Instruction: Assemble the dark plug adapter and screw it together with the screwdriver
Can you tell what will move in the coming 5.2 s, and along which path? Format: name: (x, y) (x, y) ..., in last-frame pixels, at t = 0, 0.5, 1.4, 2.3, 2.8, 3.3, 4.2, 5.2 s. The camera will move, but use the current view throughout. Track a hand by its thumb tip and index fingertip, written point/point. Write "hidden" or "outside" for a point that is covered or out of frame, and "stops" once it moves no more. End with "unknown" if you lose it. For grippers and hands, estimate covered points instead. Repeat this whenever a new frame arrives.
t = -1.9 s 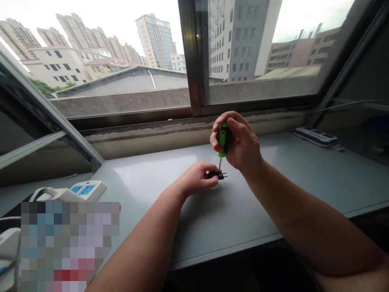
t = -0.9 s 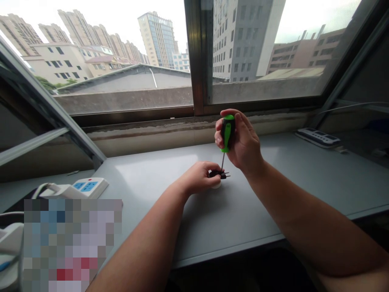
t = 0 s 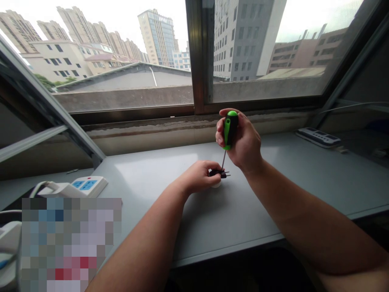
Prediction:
green and black screwdriver: (229, 140) (230, 139) (222, 138) (235, 138) (247, 144) (229, 158) (235, 145) (226, 144)
dark plug adapter body: (218, 173) (218, 172) (218, 172) (217, 174) (217, 174) (217, 174) (205, 164) (212, 183)
white socket ring: (216, 184) (216, 184) (216, 184) (214, 182) (214, 182) (214, 182) (210, 157) (215, 172)
left hand: (218, 177)/(225, 175) (218, 177)/(225, 174) (218, 177)/(225, 174) (223, 164)/(221, 165) (215, 154)/(213, 159) (212, 149)/(209, 151) (210, 160)/(202, 158) (217, 180)/(221, 169)
right hand: (242, 110)/(224, 113) (240, 115)/(235, 110) (222, 128)/(227, 111) (241, 124)/(246, 121) (241, 121)/(240, 122) (210, 152)/(210, 150) (230, 152)/(233, 152) (217, 146)/(226, 126)

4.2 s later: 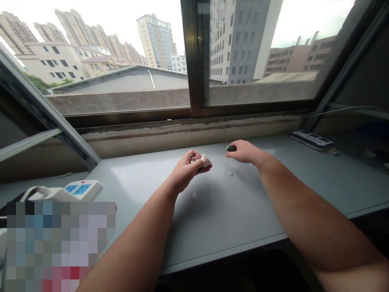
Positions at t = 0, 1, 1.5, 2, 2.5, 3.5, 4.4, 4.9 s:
green and black screwdriver: (232, 148) (220, 148) (211, 156) (209, 160) (210, 154) (212, 145) stops
dark plug adapter body: (201, 167) (208, 186) (208, 186) hidden hidden hidden hidden hidden
white socket ring: (205, 161) (211, 175) stops
left hand: (206, 163)/(199, 162) (213, 184)/(217, 172) (214, 182)/(218, 164) unknown
right hand: (227, 155)/(229, 155) (211, 150)/(220, 131) (202, 168)/(212, 142) (211, 151)/(203, 153) unknown

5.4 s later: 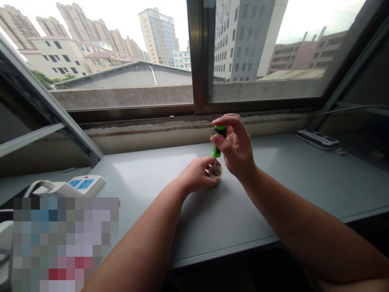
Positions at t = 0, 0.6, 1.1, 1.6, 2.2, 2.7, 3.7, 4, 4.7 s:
green and black screwdriver: (218, 146) (226, 144) (229, 151) (228, 152) (219, 154) (221, 151) (222, 152) (227, 152) (226, 151)
right hand: (217, 136)/(214, 128) (238, 129)/(227, 118) (237, 136)/(228, 137) (236, 138)/(228, 139) (224, 143)/(216, 137) (221, 145)/(230, 137) (231, 135)/(227, 136) (245, 133)/(236, 134) (245, 128)/(230, 132)

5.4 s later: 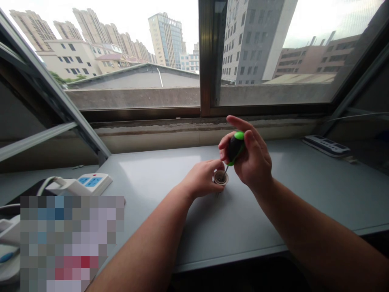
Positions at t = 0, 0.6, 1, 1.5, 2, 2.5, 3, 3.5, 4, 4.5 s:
green and black screwdriver: (233, 152) (231, 153) (233, 153) (233, 151) (233, 150) (235, 152) (266, 144) (249, 148) (271, 162) (267, 156)
white socket ring: (220, 178) (220, 178) (220, 177) (220, 179) (220, 178) (220, 177) (220, 177) (238, 159) (255, 169) (255, 169)
left hand: (221, 186)/(222, 176) (220, 186)/(223, 176) (221, 186)/(222, 176) (221, 187)/(222, 176) (221, 187)/(222, 176) (221, 186)/(221, 176) (220, 186)/(222, 175) (219, 181)/(224, 167) (218, 182)/(220, 174) (218, 176)/(219, 167)
right hand: (247, 135)/(233, 128) (235, 146)/(236, 137) (235, 144)/(238, 135) (242, 141)/(235, 131) (243, 138)/(243, 131) (243, 142)/(239, 137) (243, 136)/(249, 133) (240, 159)/(240, 157) (260, 154)/(258, 150) (226, 157)/(225, 155)

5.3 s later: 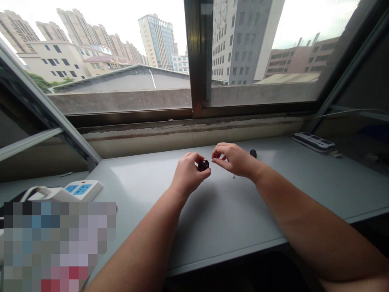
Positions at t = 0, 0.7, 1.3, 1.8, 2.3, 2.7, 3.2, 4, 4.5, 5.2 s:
dark plug adapter body: (203, 165) (203, 161) (211, 159) (210, 161) (212, 158) (208, 161) (206, 162) (205, 164) (205, 165) (202, 165)
green switch with wires: hidden hidden hidden (212, 154) (213, 152) (210, 156) (210, 157) (215, 161) stops
left hand: (208, 170)/(205, 164) (210, 162)/(205, 159) (217, 166)/(212, 155) (215, 166)/(210, 159) (198, 176)/(195, 164) (211, 167)/(207, 157) (209, 164)/(206, 160) (208, 160)/(206, 155) (206, 161)/(204, 156) (202, 161)/(199, 156)
right hand: (214, 162)/(214, 163) (207, 159)/(208, 154) (214, 161)/(216, 155) (212, 161)/(216, 156) (215, 157)/(212, 150) (212, 162)/(208, 155) (211, 162)/(213, 160) (211, 167)/(210, 167) (203, 175)/(204, 168) (205, 166)/(204, 165)

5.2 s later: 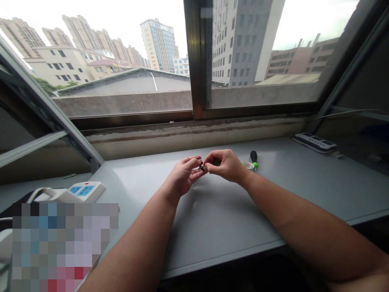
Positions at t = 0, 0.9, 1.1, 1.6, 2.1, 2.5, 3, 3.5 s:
dark plug adapter body: (202, 166) (200, 160) (201, 162) (207, 163) (208, 165) (203, 164) (194, 160) (183, 168)
green switch with wires: (215, 162) (226, 157) (220, 177) stops
left hand: (202, 163)/(199, 158) (197, 164)/(199, 153) (198, 164)/(200, 154) (208, 164)/(206, 155) (212, 166)/(209, 159) (207, 165)/(206, 158) (194, 159)/(195, 158) (178, 162)/(178, 162)
right hand: (205, 167)/(204, 167) (216, 153)/(220, 151) (212, 171)/(216, 165) (211, 163)/(209, 162) (211, 165)/(211, 167) (223, 161)/(223, 161) (237, 157)/(234, 157) (237, 148)/(240, 149)

